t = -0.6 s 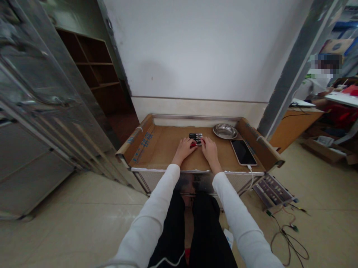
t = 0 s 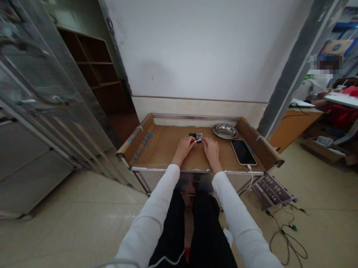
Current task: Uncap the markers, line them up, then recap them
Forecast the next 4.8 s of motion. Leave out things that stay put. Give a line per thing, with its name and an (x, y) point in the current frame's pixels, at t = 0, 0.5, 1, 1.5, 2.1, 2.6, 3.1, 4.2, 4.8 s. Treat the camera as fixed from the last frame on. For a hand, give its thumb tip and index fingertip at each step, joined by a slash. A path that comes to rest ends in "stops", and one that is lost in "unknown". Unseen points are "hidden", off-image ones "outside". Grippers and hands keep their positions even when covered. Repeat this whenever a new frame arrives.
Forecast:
red marker: (196, 141) (184, 136) (179, 140) stops
left hand: (196, 142)/(195, 141) (186, 138)/(187, 136) (183, 140)/(184, 138) (191, 144)/(194, 143) (194, 145)/(195, 144) (195, 145)/(196, 144) stops

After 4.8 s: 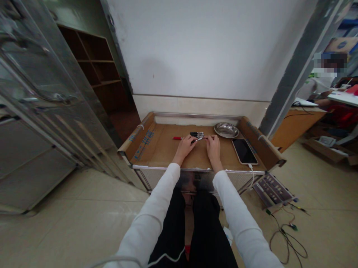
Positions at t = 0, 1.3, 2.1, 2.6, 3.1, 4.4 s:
black marker: (196, 140) (180, 138) stops
left hand: (197, 142)/(198, 140) (185, 139)/(185, 138) (192, 141)/(194, 140) (192, 142)/(194, 140) (195, 142)/(196, 142) (197, 143)/(197, 142)

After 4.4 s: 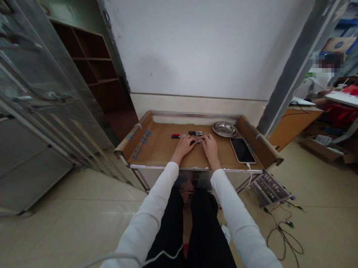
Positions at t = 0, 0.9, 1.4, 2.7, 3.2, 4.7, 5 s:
black marker: (195, 142) (192, 137) (181, 138) (177, 139) stops
left hand: (195, 143)/(196, 141) (194, 139)/(195, 136) (184, 138)/(183, 137) (191, 137)/(193, 137) (193, 140)/(195, 139) (196, 138)/(199, 136) (196, 138)/(198, 134)
right hand: (202, 139)/(200, 138) (199, 142)/(198, 131) (199, 143)/(196, 136) (201, 141)/(200, 136) (203, 142)/(202, 138) (203, 138)/(201, 137) (200, 139)/(197, 137)

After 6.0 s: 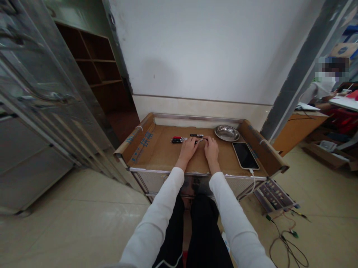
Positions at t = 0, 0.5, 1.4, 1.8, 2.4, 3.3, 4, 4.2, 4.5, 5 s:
black marker: (197, 141) (194, 139) (179, 143) stops
left hand: (198, 143)/(198, 142) (195, 141)/(196, 137) (181, 143)/(181, 142) (182, 143)/(183, 142) (194, 147)/(196, 148) (199, 141)/(200, 142) (198, 140)/(199, 141) (198, 140)/(199, 141) (197, 139)/(197, 141) (199, 143)/(200, 135)
right hand: (206, 141)/(204, 139) (199, 144)/(198, 132) (199, 145)/(200, 137) (200, 144)/(200, 137) (201, 144)/(201, 137) (204, 142)/(199, 141) (203, 141)/(200, 141) (202, 141)/(199, 141) (200, 142)/(198, 140) (205, 140)/(202, 138)

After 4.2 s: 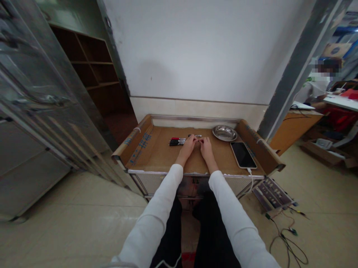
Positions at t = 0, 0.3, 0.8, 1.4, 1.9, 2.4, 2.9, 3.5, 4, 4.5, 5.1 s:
black marker: (196, 136) (196, 137) (196, 136) (197, 146) (196, 142) (178, 144) (177, 147) stops
left hand: (197, 140)/(197, 142) (195, 140)/(196, 142) (197, 143)/(198, 136) (198, 146)/(198, 146) (196, 144)/(197, 142) (179, 141)/(180, 140) (183, 146)/(181, 142) (192, 148)/(196, 145) stops

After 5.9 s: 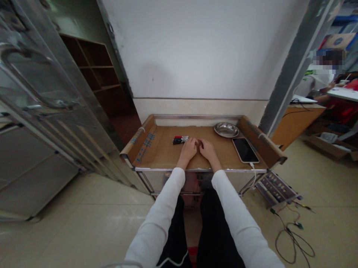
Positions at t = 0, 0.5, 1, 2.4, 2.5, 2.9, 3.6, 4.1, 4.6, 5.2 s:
black marker: (196, 143) (197, 143) (196, 143) (196, 139) (196, 139) (191, 137) (195, 139) (199, 141) stops
left hand: (193, 145)/(197, 144) (194, 145)/(198, 144) (192, 144)/(195, 142) (194, 138)/(193, 134) (193, 138)/(192, 134) (187, 136)/(186, 134) (191, 141)/(194, 140) (195, 145)/(198, 145) (195, 141)/(199, 141) (195, 142)/(196, 140)

